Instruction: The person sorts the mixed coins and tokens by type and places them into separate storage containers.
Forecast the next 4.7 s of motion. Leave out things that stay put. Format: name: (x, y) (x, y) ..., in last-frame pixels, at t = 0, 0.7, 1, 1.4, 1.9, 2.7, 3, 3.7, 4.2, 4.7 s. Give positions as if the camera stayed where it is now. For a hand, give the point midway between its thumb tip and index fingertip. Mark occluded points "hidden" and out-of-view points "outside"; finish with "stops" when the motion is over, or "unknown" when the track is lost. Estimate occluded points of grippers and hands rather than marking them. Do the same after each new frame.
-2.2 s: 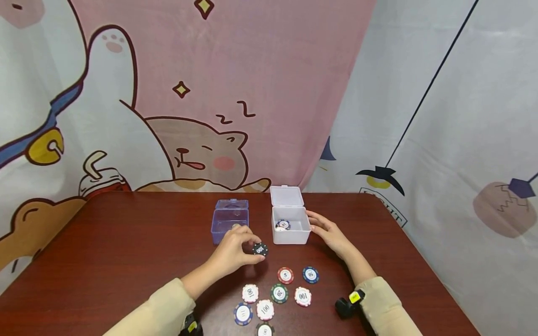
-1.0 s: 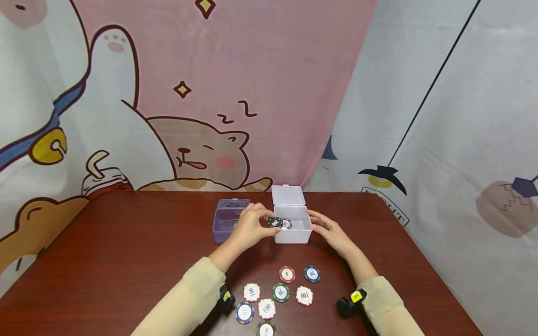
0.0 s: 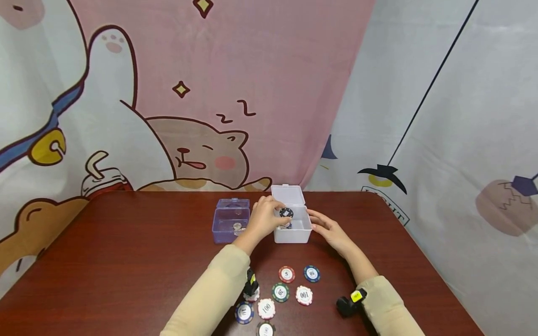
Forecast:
black poker chip: (286, 214) (290, 213) (290, 214) (289, 224) stops
left hand: (295, 215) (298, 215) (298, 216) (297, 215) (298, 211) (296, 227) (295, 236) (296, 259) (295, 269) (296, 276)

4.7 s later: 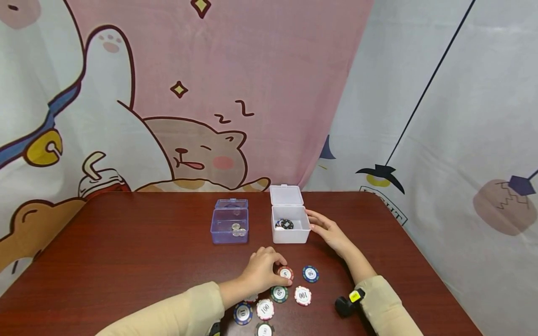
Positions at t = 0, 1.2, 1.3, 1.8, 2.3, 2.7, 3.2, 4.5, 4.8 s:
red poker chip: (286, 274) (285, 275) (284, 274) (282, 268) (281, 258) (281, 250) (281, 231) (284, 217) (284, 218)
left hand: (295, 277) (294, 279) (293, 279) (290, 272) (290, 261) (290, 253) (290, 233) (294, 218) (294, 218)

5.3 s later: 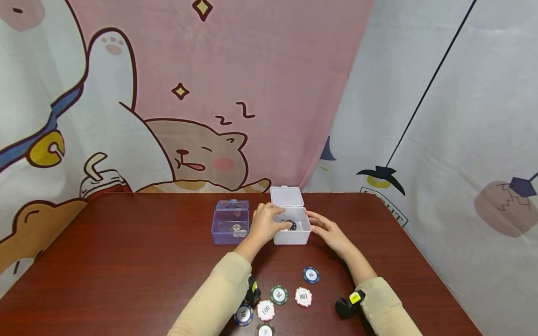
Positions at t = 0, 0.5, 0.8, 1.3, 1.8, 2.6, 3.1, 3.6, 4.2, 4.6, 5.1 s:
blue poker chip: (311, 275) (311, 275) (311, 275) (311, 275) (311, 275) (311, 275) (311, 275) (311, 275) (311, 274) (312, 271) (309, 264)
left hand: (294, 217) (300, 216) (302, 220) (315, 240) (321, 255) (322, 269) (321, 274) (321, 278) (321, 277) (322, 274) (319, 267)

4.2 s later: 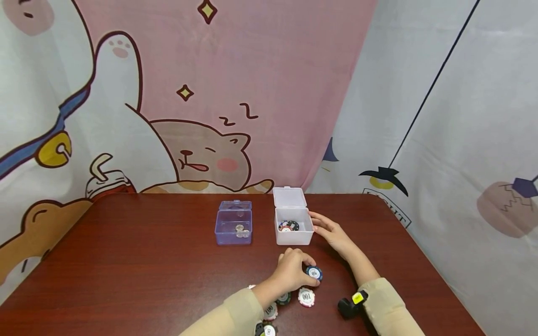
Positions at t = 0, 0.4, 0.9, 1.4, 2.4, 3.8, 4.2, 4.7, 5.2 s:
blue poker chip: (314, 273) (314, 271) (312, 264) (306, 247) (292, 221) (287, 219) (291, 226) stops
left hand: (323, 277) (324, 274) (322, 267) (315, 250) (301, 223) (297, 218) (298, 217) (303, 217) (308, 233)

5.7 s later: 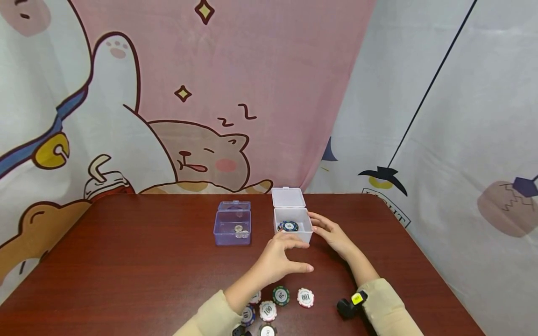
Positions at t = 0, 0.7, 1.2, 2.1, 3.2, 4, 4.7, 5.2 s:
white 100 poker chip: (305, 298) (305, 298) (305, 298) (305, 299) (305, 288) (297, 262) (289, 230) (287, 221)
left hand: (317, 257) (320, 286) (316, 298) (315, 304) (314, 292) (306, 264) (298, 232) (295, 221)

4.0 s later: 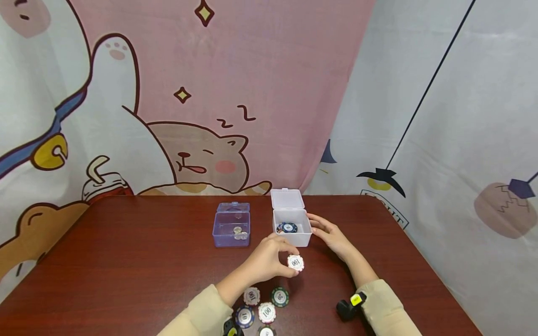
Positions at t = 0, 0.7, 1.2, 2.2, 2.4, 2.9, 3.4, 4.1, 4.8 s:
white 100 poker chip: (296, 263) (288, 231) (286, 222) (282, 228) stops
left hand: (305, 265) (297, 233) (294, 223) (294, 220) (294, 219) (294, 216) (290, 222) (282, 252) (269, 274)

